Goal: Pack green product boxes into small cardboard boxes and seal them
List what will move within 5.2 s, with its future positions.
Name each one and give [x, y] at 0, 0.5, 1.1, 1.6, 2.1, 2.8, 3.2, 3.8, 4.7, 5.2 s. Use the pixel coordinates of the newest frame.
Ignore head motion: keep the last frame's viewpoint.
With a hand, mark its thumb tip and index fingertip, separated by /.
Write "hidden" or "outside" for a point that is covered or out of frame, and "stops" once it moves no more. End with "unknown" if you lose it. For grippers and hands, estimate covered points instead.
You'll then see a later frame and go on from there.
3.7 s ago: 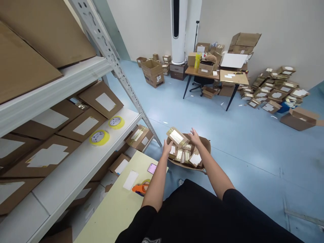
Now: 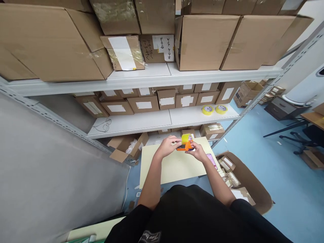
orange and blue tape dispenser: [186, 144] [182, 142] [183, 140] [180, 142] [179, 139] [189, 118] [189, 116] [192, 116] stops
left hand: [181, 143]/[183, 142] [174, 140]/[177, 142] [171, 139]/[174, 141] [163, 140]/[167, 141] [163, 151]/[159, 142] [174, 136]/[172, 131] [180, 135]/[178, 130] [161, 164]/[159, 158] outside outside
right hand: [185, 152]/[188, 148] [182, 151]/[184, 146] [184, 148]/[185, 143] [182, 149]/[184, 145] [178, 145]/[181, 142] [193, 121]/[191, 117] [194, 117]/[192, 112] [175, 143]/[171, 140] outside outside

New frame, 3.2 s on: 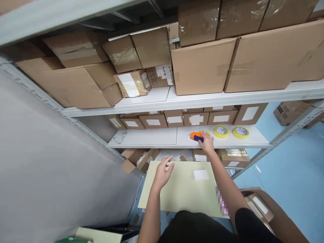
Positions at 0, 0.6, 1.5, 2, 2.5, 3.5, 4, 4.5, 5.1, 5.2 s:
green product box: hidden outside outside outside outside outside [142, 204] [175, 182] [167, 173] [167, 174]
left hand: [172, 163]/[173, 156] [150, 191]/[151, 183] outside outside outside outside [142, 211]/[138, 198] [173, 187]/[170, 177] [165, 184]/[165, 175] [165, 186]/[166, 176]
right hand: [200, 140]/[200, 134] [173, 168]/[171, 163] outside outside outside outside [147, 207]/[145, 193] [179, 186]/[178, 174] [166, 178]/[171, 173] [166, 181]/[171, 175]

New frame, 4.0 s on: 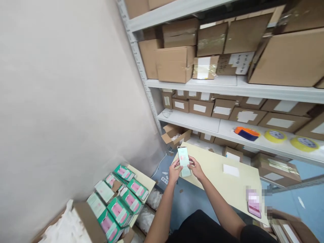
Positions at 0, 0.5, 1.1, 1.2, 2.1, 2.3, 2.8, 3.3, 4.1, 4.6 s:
green product box: [184, 161] [212, 158] [201, 151] [200, 153] [195, 154] stops
left hand: [184, 166]/[180, 157] [209, 161]/[208, 154] [197, 159]/[198, 152] [196, 161]/[198, 154] [191, 156]/[193, 149] [192, 155]/[196, 151] [195, 147]/[192, 140] [193, 152]/[195, 150] [193, 157]/[196, 150] [193, 157]/[196, 150]
right hand: [188, 165]/[187, 156] [215, 162]/[215, 154] [200, 155]/[204, 153] [198, 158]/[202, 155] [196, 160]/[198, 154] [196, 159]/[199, 153] [196, 158]/[197, 154] [194, 156]/[196, 155] [199, 155]/[201, 153] [196, 154]/[198, 151]

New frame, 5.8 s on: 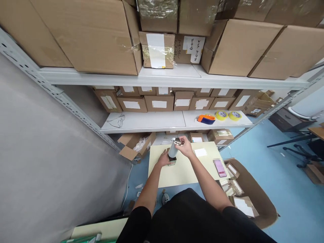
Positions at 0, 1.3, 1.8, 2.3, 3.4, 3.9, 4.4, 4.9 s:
pale blue bottle with metallic lid: [174, 148] [180, 144] [178, 143] [179, 145] [173, 153] [170, 152] [173, 156] [171, 158]
right hand: [176, 145]/[179, 140] [179, 153]/[184, 135] [180, 153]/[185, 135] [181, 155]/[186, 136] [179, 160]/[178, 149] [177, 158]/[175, 157] stops

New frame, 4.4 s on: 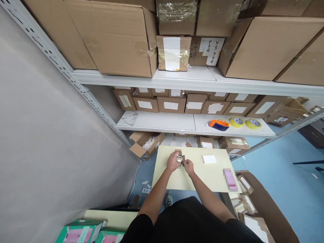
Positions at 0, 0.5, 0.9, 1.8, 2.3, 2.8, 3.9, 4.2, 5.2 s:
orange and blue tape dispenser: [219, 125] [219, 125] [219, 125] [219, 125] [219, 125] [219, 125] [216, 124] [211, 130] [214, 176]
green product box: [179, 161] [177, 161] [177, 160] [178, 162] [165, 151] [163, 148] [167, 152] stops
left hand: [180, 163]/[179, 154] [174, 158]/[173, 156] [178, 163]/[177, 155] [178, 162]/[175, 157] [163, 151]/[163, 148] [162, 149]/[160, 144] [196, 154]/[196, 147] [192, 157]/[192, 149] [181, 178]/[181, 170]
right hand: [183, 160]/[184, 165] [183, 160]/[183, 163] [180, 165]/[178, 160] unknown

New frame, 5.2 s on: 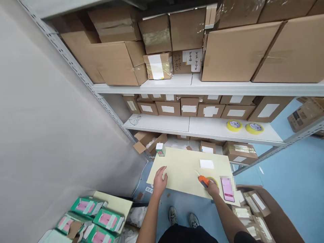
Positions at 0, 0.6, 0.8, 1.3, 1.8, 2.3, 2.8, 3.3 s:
left hand: [164, 174]/[166, 167] [151, 205]/[149, 194] [135, 232]/[132, 219] outside unknown
right hand: [205, 184]/[208, 185] [180, 175]/[179, 170] [164, 186]/[163, 179] outside outside outside outside unknown

